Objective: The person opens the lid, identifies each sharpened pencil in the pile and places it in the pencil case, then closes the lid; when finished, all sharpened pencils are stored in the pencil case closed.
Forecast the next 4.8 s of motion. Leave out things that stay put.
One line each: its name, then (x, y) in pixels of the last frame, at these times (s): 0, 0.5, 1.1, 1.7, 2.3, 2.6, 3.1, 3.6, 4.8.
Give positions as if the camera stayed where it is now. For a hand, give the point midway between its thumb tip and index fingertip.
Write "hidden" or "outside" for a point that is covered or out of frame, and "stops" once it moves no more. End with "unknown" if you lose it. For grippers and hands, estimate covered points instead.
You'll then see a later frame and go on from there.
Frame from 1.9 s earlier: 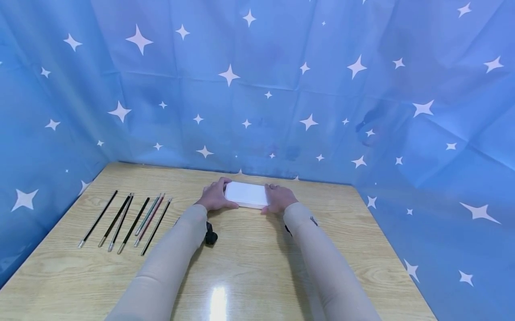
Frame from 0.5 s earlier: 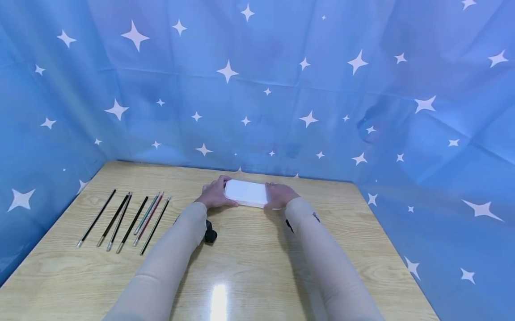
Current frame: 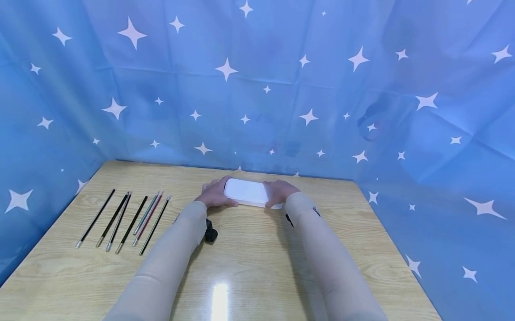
right hand: (269, 194) (270, 193) (270, 192) (272, 191) (282, 175) (284, 170) (283, 164) (289, 166) (283, 190)

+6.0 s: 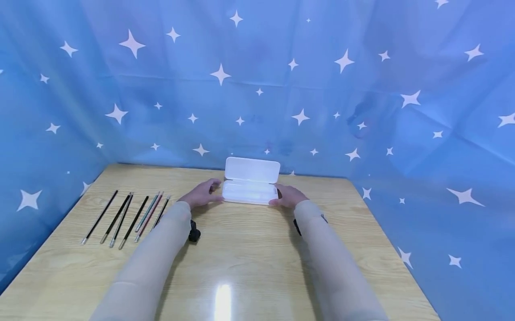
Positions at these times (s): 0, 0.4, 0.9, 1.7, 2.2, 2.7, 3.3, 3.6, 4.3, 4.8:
red pencil: (150, 217) (150, 217) (150, 217) (150, 217) (150, 217) (153, 216) (156, 216) (156, 215) (157, 207) (165, 199)
left hand: (228, 190) (205, 186) (173, 184) (160, 198) (161, 201) (164, 205) (167, 207) (167, 208) (170, 199) (178, 190)

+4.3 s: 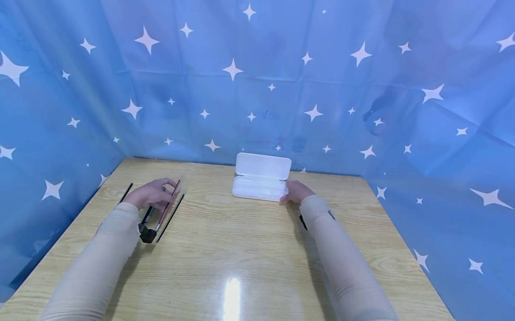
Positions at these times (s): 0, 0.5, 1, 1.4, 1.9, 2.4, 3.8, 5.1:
red pencil: (170, 202) (177, 194) (186, 185) (190, 177) (194, 170) (200, 164) (227, 159) (243, 165)
left hand: (182, 193) (190, 185) (196, 175) (198, 167) (202, 160) (207, 157) (234, 155) (251, 160)

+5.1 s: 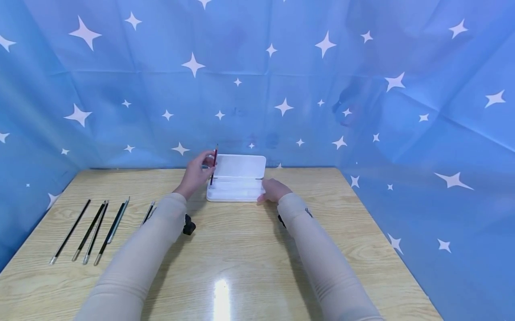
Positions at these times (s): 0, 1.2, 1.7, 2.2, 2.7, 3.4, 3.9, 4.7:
red pencil: (214, 167) (235, 181) (238, 187) (232, 189) stops
left hand: (222, 161) (240, 183) (241, 186) (223, 182) (203, 180) (164, 180) (142, 190) (130, 203)

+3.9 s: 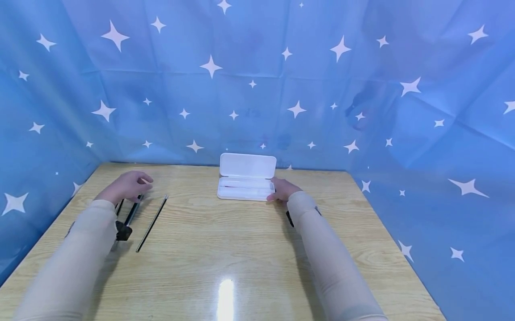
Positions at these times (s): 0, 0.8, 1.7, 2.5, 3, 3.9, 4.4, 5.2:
teal pencil: (135, 210) (134, 212) (142, 215) (144, 208) (145, 200) (158, 185) (168, 176) (186, 170)
left hand: (158, 184) (147, 196) (154, 205) (158, 200) (160, 189) (171, 174) (179, 166) (197, 160)

